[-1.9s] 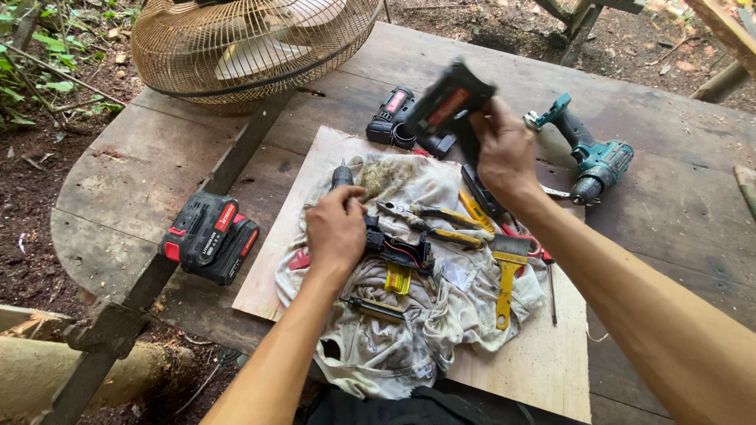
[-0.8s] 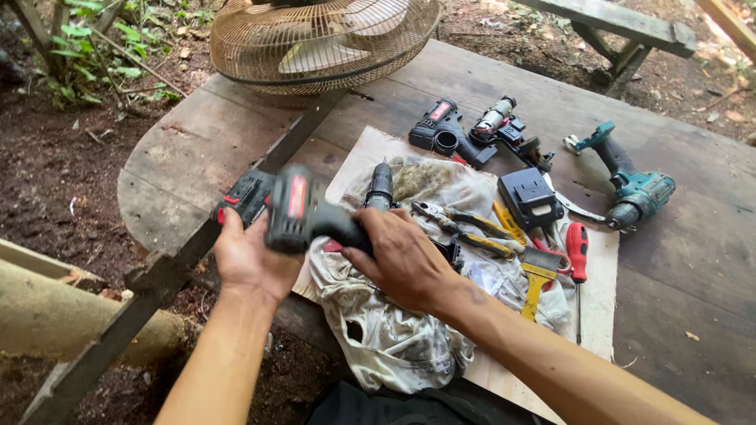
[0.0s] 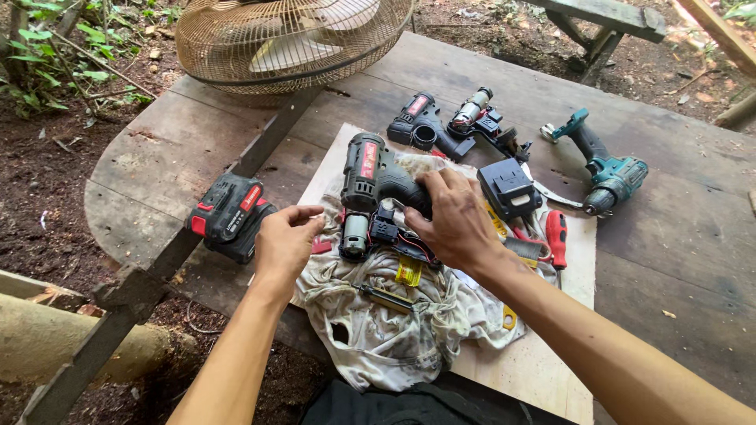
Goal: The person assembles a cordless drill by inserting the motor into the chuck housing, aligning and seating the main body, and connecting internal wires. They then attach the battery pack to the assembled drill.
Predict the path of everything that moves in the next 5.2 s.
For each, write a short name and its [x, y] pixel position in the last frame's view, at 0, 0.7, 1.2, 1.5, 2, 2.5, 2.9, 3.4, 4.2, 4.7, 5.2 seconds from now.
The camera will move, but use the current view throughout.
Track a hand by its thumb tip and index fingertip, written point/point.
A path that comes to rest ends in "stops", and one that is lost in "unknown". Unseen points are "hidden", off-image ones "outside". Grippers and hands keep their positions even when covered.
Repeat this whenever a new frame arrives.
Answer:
black drill housing half with red label: [383, 177] [406, 179] [366, 217] [408, 172] [413, 174] [446, 175] [447, 184] stops
open drill body with exposed motor and chuck: [369, 229] [369, 229] [369, 229] [369, 229] [369, 229] [369, 229] [369, 229] [369, 229] [369, 229] [369, 229] [371, 213]
small red plastic switch piece: [320, 247] [320, 247] [320, 247] [320, 247] [320, 247] [320, 247] [320, 247] [320, 247] [328, 241] [324, 223] [330, 227]
left hand: [321, 221]/[322, 212] [317, 218]/[323, 215] [341, 219]/[328, 210] [324, 200]/[328, 198] [334, 226]/[324, 224] [346, 232]/[333, 222] [343, 235]/[335, 221] [331, 244]/[331, 235] [319, 245]/[316, 243] [316, 227]/[317, 225] [326, 232]/[327, 227]
right hand: [403, 213]/[418, 180] [424, 210]/[437, 182] [390, 247]/[399, 216] [423, 204]/[438, 177] [422, 200]/[442, 182] [456, 201]/[479, 188] [458, 207]/[476, 180] [419, 243]/[421, 232] [389, 237]/[399, 208] [392, 228]/[402, 202] [386, 245]/[405, 203]

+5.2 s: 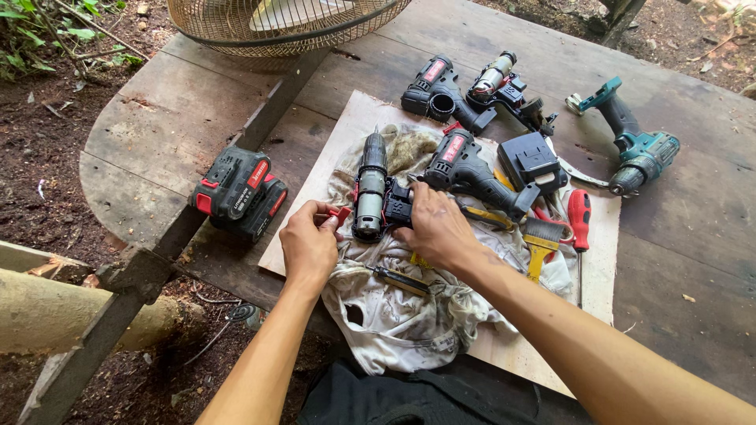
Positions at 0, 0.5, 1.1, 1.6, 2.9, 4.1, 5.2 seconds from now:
small red plastic switch piece: [339, 216] [335, 210] [336, 213] [332, 212] [347, 186] [390, 201] [392, 206]
left hand: [333, 219]/[334, 213] [332, 216]/[334, 210] [334, 220]/[335, 214] [330, 218]/[332, 211] [369, 191]/[377, 191] [380, 198]/[376, 203] [368, 202]/[372, 196]
right hand: [396, 232]/[417, 189] [405, 224]/[417, 181] [400, 236]/[418, 192] [408, 230]/[422, 194] [407, 224]/[423, 191] [405, 246]/[426, 212] [401, 207]/[398, 200]

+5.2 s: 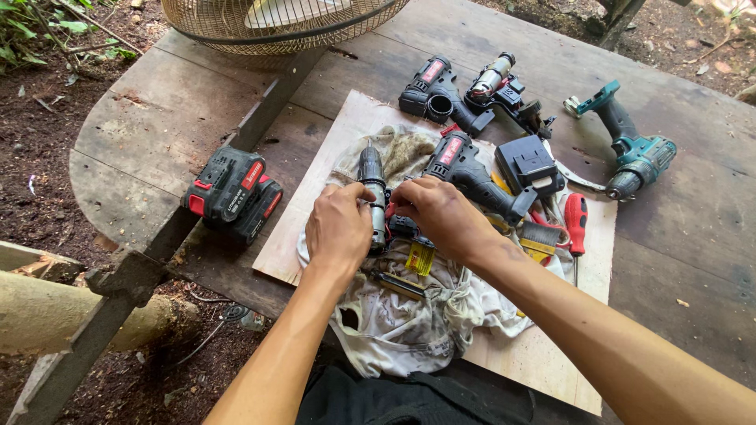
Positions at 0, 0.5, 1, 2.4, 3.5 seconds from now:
left hand: [365, 204]/[369, 198] [367, 208]/[372, 201] [374, 222]/[385, 214] [397, 203]/[376, 186] [379, 209]/[370, 204]
right hand: [398, 209]/[396, 203] [396, 200]/[398, 198] [387, 209]/[389, 199] [408, 208]/[414, 194] [386, 213]/[387, 180]

